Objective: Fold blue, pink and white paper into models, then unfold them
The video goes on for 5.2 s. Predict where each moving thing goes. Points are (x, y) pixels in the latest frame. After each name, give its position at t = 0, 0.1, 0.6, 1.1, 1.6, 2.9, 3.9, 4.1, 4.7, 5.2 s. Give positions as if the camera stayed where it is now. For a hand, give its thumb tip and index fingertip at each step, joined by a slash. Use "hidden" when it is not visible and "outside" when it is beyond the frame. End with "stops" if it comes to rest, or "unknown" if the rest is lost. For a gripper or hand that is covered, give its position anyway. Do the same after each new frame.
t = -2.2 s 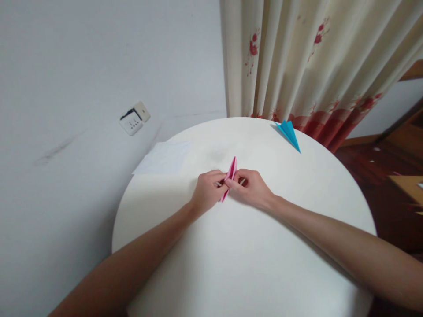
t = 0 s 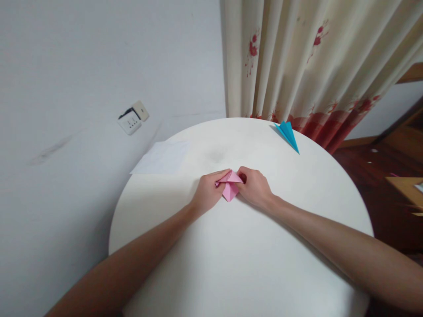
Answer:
pink folded paper: (230, 185) (231, 181) (230, 175) (230, 179) (231, 170) (229, 177) stops
left hand: (223, 182)/(233, 170) (222, 180)/(232, 168) (220, 173)/(228, 165) (222, 177)/(229, 162) (224, 174)/(218, 157) (229, 175)/(230, 173) (226, 173)/(228, 179) (226, 173)/(228, 178) (226, 173)/(227, 179) (224, 171)/(227, 173)
right hand: (239, 182)/(238, 180) (239, 181)/(235, 170) (239, 176)/(237, 151) (241, 176)/(228, 166) (245, 172)/(233, 163) (233, 174)/(232, 173) (229, 176)/(234, 192) (232, 172)/(236, 182) (232, 173)/(234, 183) (226, 184)/(228, 196)

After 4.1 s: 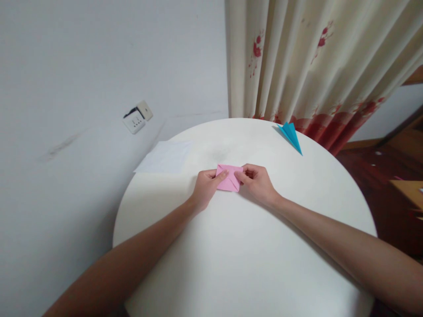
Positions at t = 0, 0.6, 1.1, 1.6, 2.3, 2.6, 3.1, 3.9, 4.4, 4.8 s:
pink folded paper: (229, 178) (229, 179) (228, 178) (233, 172) (235, 171) (234, 172) (234, 169) (233, 168) (231, 171) (232, 171)
left hand: (229, 172)/(230, 177) (229, 172)/(229, 178) (227, 170)/(230, 173) (215, 159)/(218, 155) (229, 171)/(231, 173) (228, 170)/(224, 162) (231, 174)/(229, 164) (225, 169)/(228, 161) (223, 167)/(228, 166) (225, 169)/(225, 160)
right hand: (235, 172)/(239, 181) (234, 172)/(237, 182) (228, 183)/(230, 195) (232, 177)/(231, 188) (236, 171)/(236, 173) (244, 167)/(242, 162) (244, 166)/(238, 163) (245, 170)/(236, 161) (242, 165)/(239, 172) (241, 166)/(240, 163)

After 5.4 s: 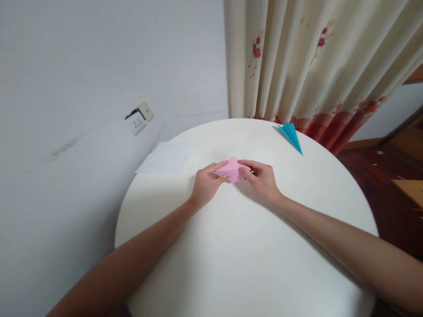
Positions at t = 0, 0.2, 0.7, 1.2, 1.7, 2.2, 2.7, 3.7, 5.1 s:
pink folded paper: (233, 169) (232, 167) (232, 170) (234, 175) (236, 183) (234, 178) (236, 169) (232, 172) (232, 171)
left hand: (230, 175)/(228, 161) (229, 173)/(227, 160) (229, 172)/(229, 166) (231, 174)/(231, 174) (236, 180)/(238, 183) (233, 175)/(236, 178) (234, 174)/(233, 185) (234, 174)/(235, 186) (231, 173)/(226, 186)
right hand: (241, 168)/(237, 163) (239, 171)/(236, 162) (239, 170)/(237, 167) (239, 171)/(239, 175) (237, 174)/(242, 183) (246, 161)/(241, 177) (238, 172)/(244, 185) (236, 174)/(239, 186) (237, 172)/(243, 184)

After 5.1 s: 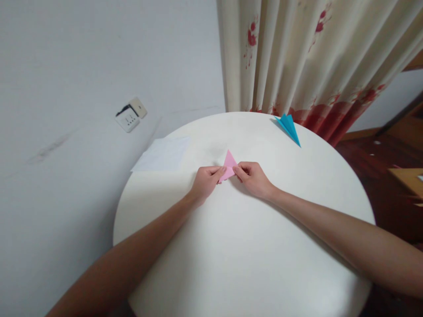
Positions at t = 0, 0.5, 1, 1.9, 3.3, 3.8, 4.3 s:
pink folded paper: (229, 166) (233, 164) (236, 161) (236, 163) (231, 167) (229, 170) (229, 171)
left hand: (227, 168)/(222, 182) (230, 170)/(230, 180) (228, 170)/(230, 176) (224, 167)/(225, 167) (227, 169)/(228, 172) stops
right hand: (233, 167)/(240, 179) (233, 167)/(241, 179) (238, 160)/(243, 174) (233, 167)/(232, 169) (229, 174)/(229, 173) (232, 170)/(236, 173) (229, 173)/(231, 179)

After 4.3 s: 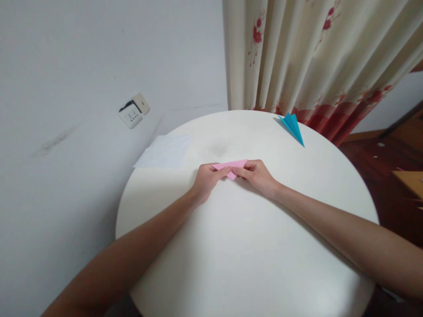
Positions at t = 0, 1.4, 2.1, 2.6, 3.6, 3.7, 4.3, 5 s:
left hand: (232, 168)/(232, 170) (223, 161)/(226, 163) (228, 162)/(235, 165) (231, 165)/(238, 167) (235, 171)/(234, 167) (236, 172)/(235, 163) (238, 176)/(236, 161) (230, 166)/(234, 158)
right hand: (232, 170)/(234, 176) (233, 170)/(236, 177) (236, 165)/(238, 172) (237, 163)/(239, 171) (232, 169)/(239, 169) (233, 170)/(240, 169) (234, 167)/(239, 169) (238, 164)/(239, 162)

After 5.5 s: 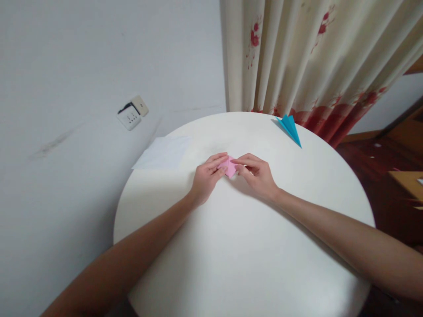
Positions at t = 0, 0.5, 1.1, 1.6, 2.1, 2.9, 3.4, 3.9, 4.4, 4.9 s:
pink folded paper: (229, 166) (229, 165) (231, 163) (232, 164) (232, 169) (234, 179) (235, 176) (233, 180) stops
left hand: (228, 168)/(230, 158) (227, 166)/(226, 156) (235, 176)/(226, 154) (236, 175)/(228, 153) (234, 173)/(233, 162) (236, 172)/(234, 182) (235, 172)/(233, 179) (235, 173)/(233, 176) (233, 176)/(232, 179) (232, 177)/(231, 179)
right hand: (237, 165)/(230, 164) (234, 166)/(236, 169) (234, 166)/(235, 158) (233, 170)/(236, 168) (235, 166)/(238, 173) (233, 169)/(237, 175) (236, 165)/(237, 172) (234, 169)/(236, 175) (234, 173)/(235, 178) (235, 174)/(234, 178)

